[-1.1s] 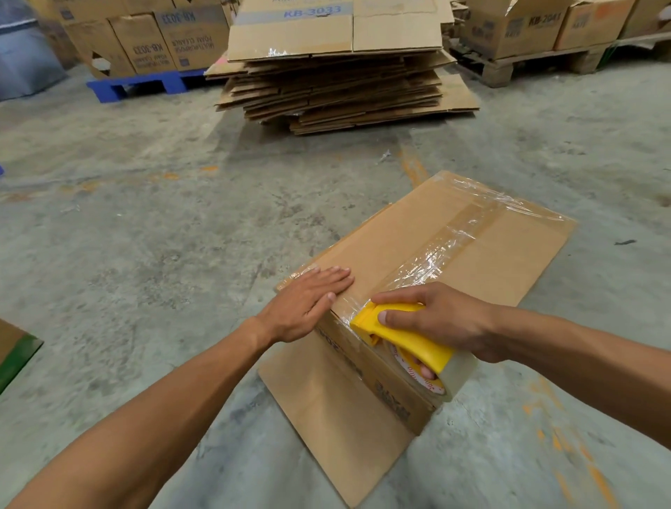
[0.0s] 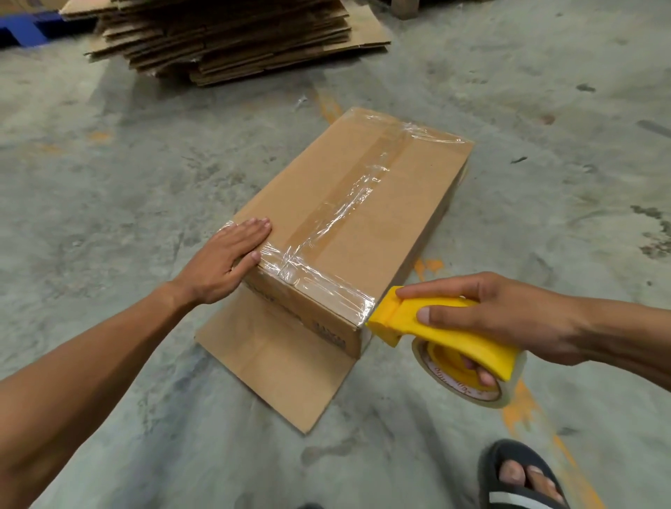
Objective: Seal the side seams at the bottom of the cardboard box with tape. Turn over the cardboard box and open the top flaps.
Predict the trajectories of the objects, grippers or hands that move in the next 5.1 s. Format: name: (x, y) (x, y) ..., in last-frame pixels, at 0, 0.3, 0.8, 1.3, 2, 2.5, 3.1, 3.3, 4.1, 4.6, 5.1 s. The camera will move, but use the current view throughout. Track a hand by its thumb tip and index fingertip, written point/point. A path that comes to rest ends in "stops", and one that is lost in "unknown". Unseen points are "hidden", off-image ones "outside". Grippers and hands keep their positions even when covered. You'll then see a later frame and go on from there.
brown cardboard box with blue print: (341, 226) (342, 224) (345, 225) (346, 223) (335, 230) (304, 237) (295, 241) (292, 240) (244, 150) (268, 198) (271, 203)
yellow tape dispenser with clear tape: (451, 344) (454, 332) (447, 350) (451, 338) (394, 412) (332, 406) hidden hidden hidden hidden hidden
left hand: (258, 250)/(269, 224) (258, 251)/(268, 224) (257, 251)/(268, 223) (293, 252)/(280, 216) (335, 324)/(346, 267) (194, 329)/(199, 290) (188, 256)/(159, 239) (188, 238)/(156, 227) (133, 193)/(26, 151) (101, 209)/(83, 202) (114, 179)/(98, 182)
right hand: (418, 313)/(392, 291) (424, 301)/(395, 278) (416, 322)/(395, 303) (418, 311)/(411, 328) (372, 410)/(343, 399) (369, 420)/(314, 442) (317, 187)/(299, 177) (360, 173)/(370, 149) (353, 124)/(388, 51) (389, 120)/(394, 116) (360, 106)/(359, 108)

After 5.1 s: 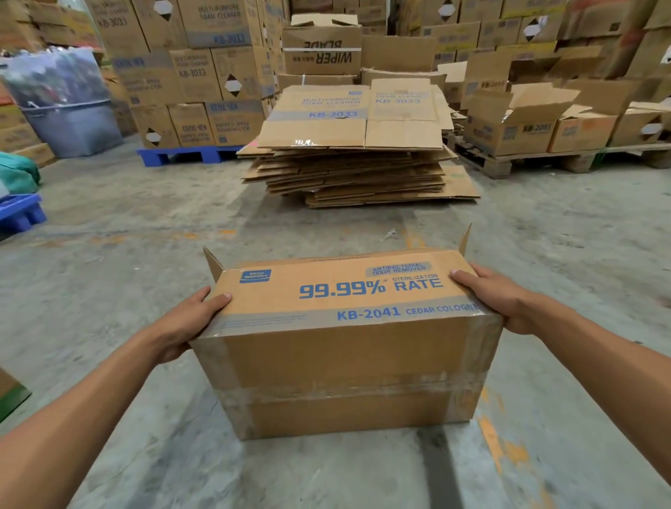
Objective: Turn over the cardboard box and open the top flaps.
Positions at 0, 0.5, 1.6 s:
brown cardboard box with blue print: (348, 338) (343, 319) (333, 313)
left hand: (233, 292)/(220, 287) (231, 292)/(223, 271) (243, 371)/(226, 342)
right hand: (449, 271)/(447, 269) (452, 268)/(457, 242) (420, 366)/(447, 327)

